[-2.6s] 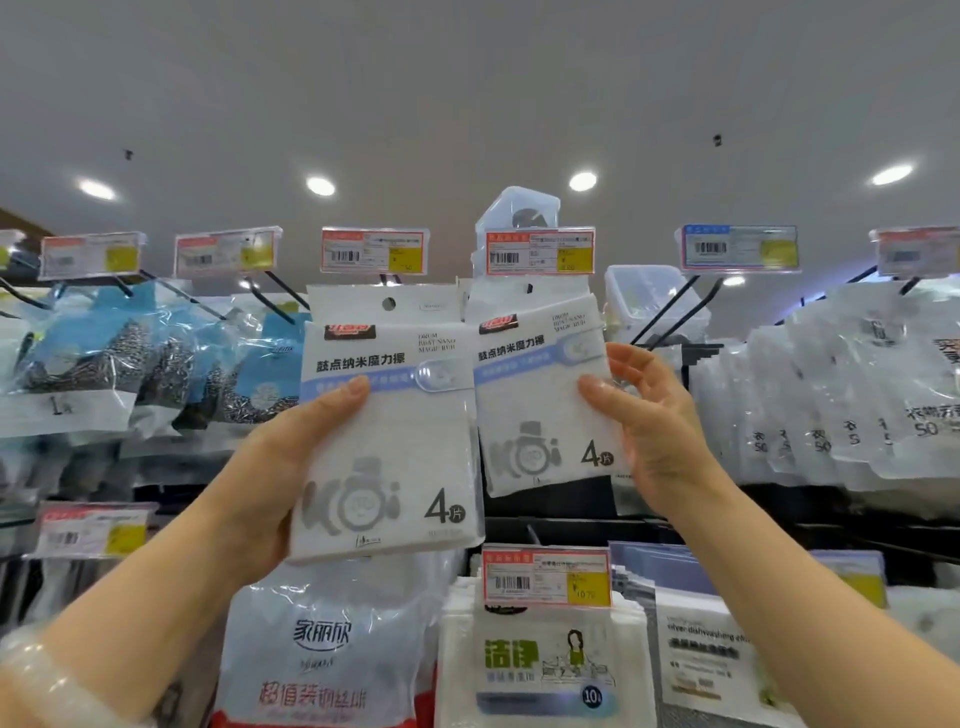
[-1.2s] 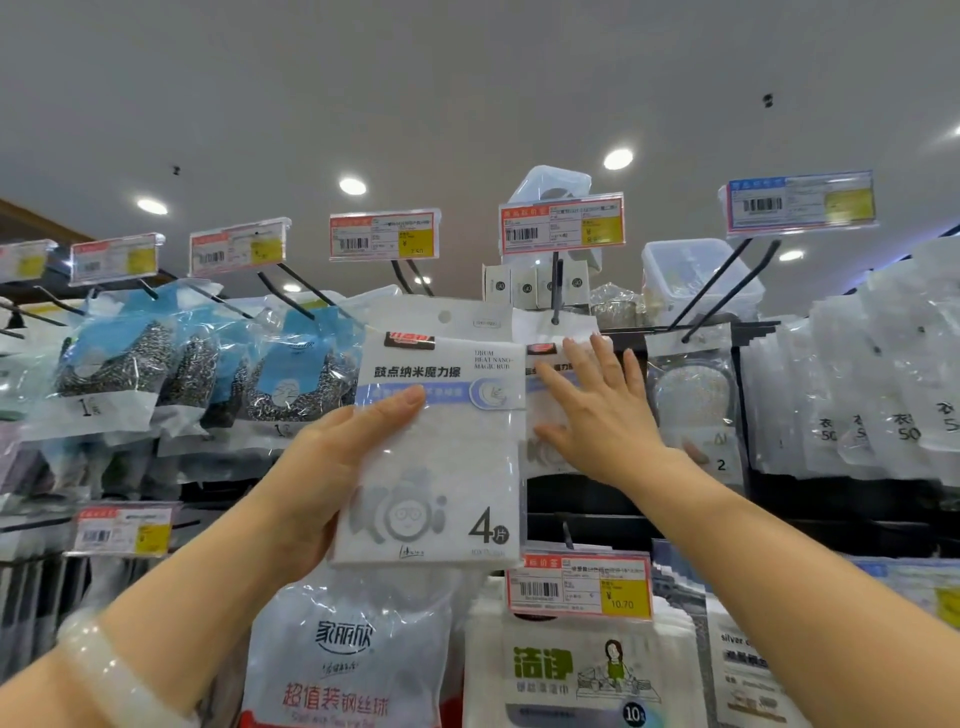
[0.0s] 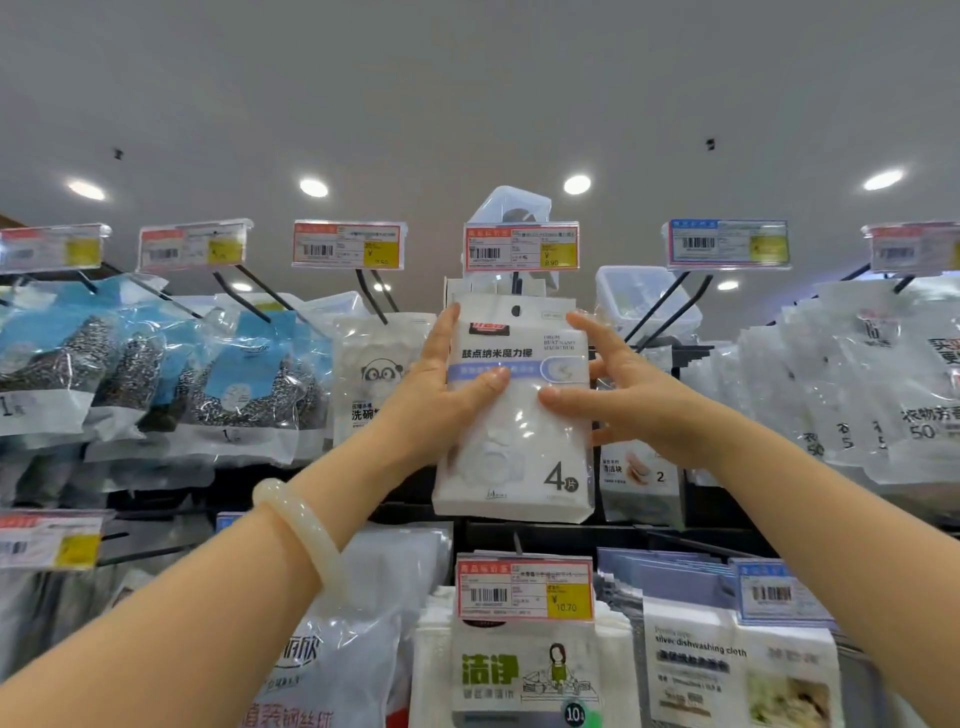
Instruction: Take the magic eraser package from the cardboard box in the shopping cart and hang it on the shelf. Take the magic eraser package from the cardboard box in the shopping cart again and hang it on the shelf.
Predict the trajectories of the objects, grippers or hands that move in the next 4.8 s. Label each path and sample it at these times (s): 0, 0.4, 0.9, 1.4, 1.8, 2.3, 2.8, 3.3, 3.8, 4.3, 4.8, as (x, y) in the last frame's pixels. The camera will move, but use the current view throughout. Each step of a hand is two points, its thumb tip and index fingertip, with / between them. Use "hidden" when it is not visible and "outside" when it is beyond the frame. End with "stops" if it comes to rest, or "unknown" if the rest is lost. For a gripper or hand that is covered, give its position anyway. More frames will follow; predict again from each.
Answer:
white magic eraser package: (516, 408) (522, 381) (523, 373) (511, 397) (540, 396) (528, 399) stops
left hand: (506, 367)/(461, 295) (513, 353)/(465, 283) (515, 338)/(484, 281) (501, 404)/(455, 311) (488, 451)/(482, 398) (414, 471)/(402, 367) outside unknown
right hand: (535, 393)/(556, 310) (542, 373)/(560, 290) (540, 362)/(549, 288) (530, 389)/(563, 312) (504, 463)/(512, 429) (434, 470)/(438, 390) outside unknown

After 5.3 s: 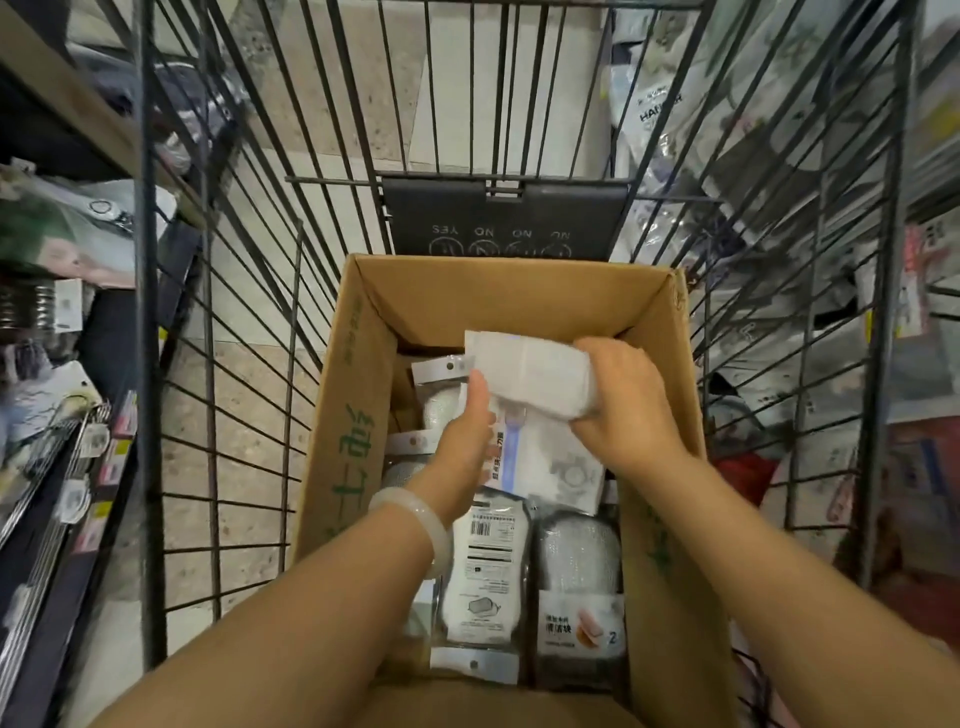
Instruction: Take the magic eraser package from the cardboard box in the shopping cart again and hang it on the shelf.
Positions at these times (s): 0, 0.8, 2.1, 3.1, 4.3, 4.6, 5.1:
white magic eraser package: (530, 374) (512, 442) hidden hidden hidden hidden hidden
left hand: (472, 368)/(500, 416) (510, 443)/(512, 436) unknown
right hand: (578, 415)/(567, 354) (507, 405)/(520, 435) unknown

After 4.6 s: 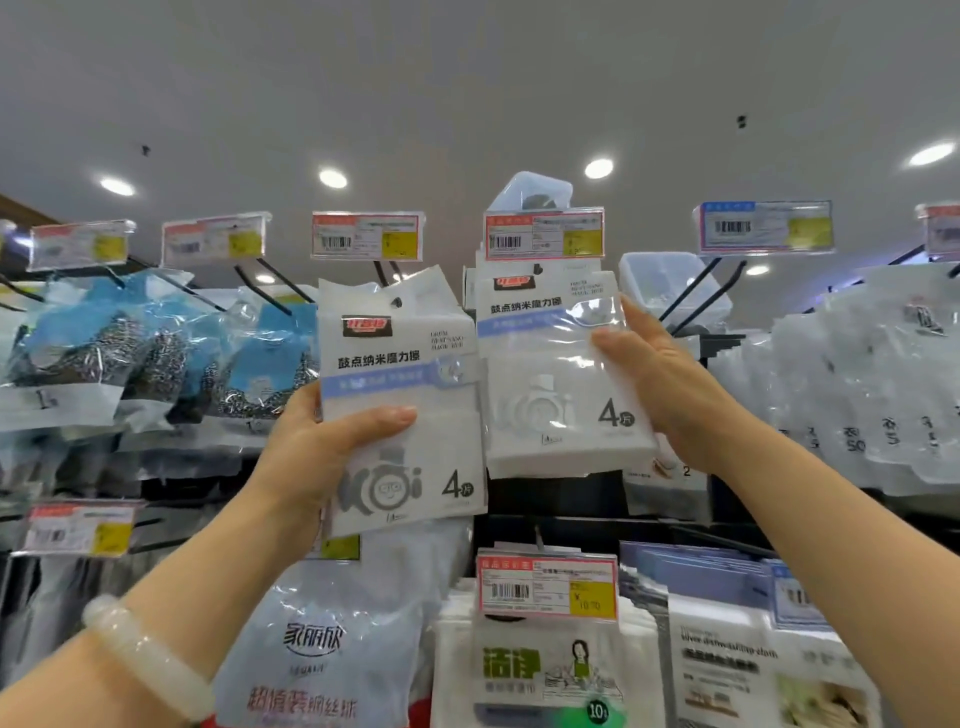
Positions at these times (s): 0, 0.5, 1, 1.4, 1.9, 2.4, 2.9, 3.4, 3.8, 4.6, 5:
white magic eraser package: (401, 408) (392, 407) (392, 413) (457, 420) (548, 404) (546, 380) (552, 379) (546, 375) (540, 371) (540, 373) (532, 368)
white magic eraser package: (562, 368) (560, 385) (532, 394) (559, 398) hidden hidden hidden hidden hidden hidden hidden
left hand: (409, 422)/(388, 380) (401, 423)/(381, 378) (396, 428)/(388, 384) (464, 429)/(459, 399) (549, 385)/(465, 288) (546, 378)/(497, 252) (555, 368)/(504, 256) (543, 355)/(498, 261) (537, 367)/(486, 246) (544, 370)/(518, 266) (533, 362)/(500, 257)
right hand: (596, 330)/(584, 293) (586, 348)/(572, 321) (538, 414)/(563, 338) (546, 368)/(545, 410) (562, 377)/(589, 287) (559, 367)/(583, 264) (570, 356)/(590, 268) (558, 348)/(576, 278) (556, 346)/(583, 260) (570, 312)/(583, 261) (547, 323)/(569, 259)

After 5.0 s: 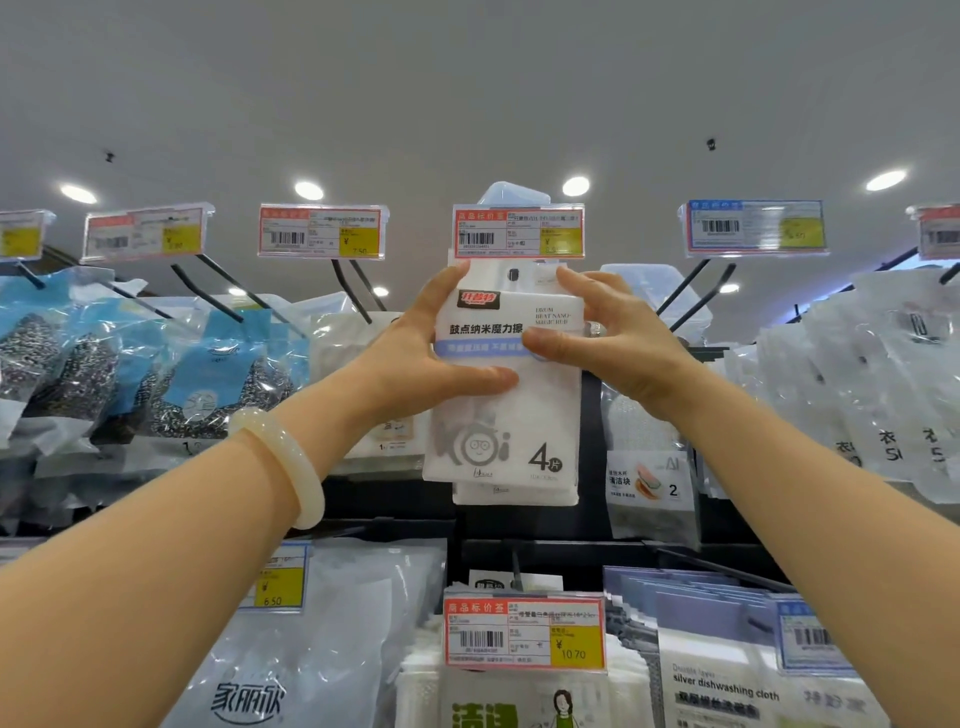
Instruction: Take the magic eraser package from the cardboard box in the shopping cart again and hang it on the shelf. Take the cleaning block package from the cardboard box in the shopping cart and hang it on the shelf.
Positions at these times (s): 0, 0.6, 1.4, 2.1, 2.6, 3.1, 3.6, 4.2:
white magic eraser package: (507, 378) (515, 404) (463, 379) hidden hidden hidden hidden hidden
left hand: (509, 372)/(472, 257) (518, 399)/(465, 294) (390, 574)/(336, 410) unknown
right hand: (524, 328)/(547, 261) (517, 386)/(548, 305) (379, 529)/(404, 430) unknown

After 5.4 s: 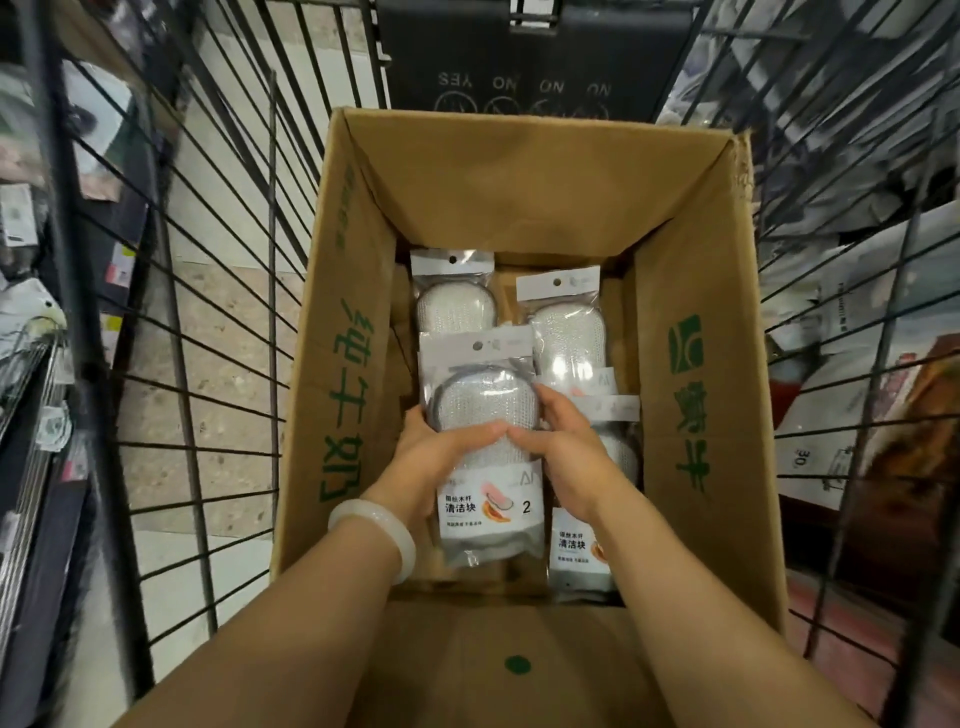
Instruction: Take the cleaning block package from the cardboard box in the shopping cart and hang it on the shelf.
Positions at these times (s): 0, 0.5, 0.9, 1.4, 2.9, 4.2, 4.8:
silver cleaning block package: (485, 446) (539, 366) (778, 444) hidden hidden hidden hidden
left hand: (519, 429)/(466, 402) (610, 400)/(556, 326) unknown
right hand: (506, 436)/(516, 387) (615, 400)/(656, 301) unknown

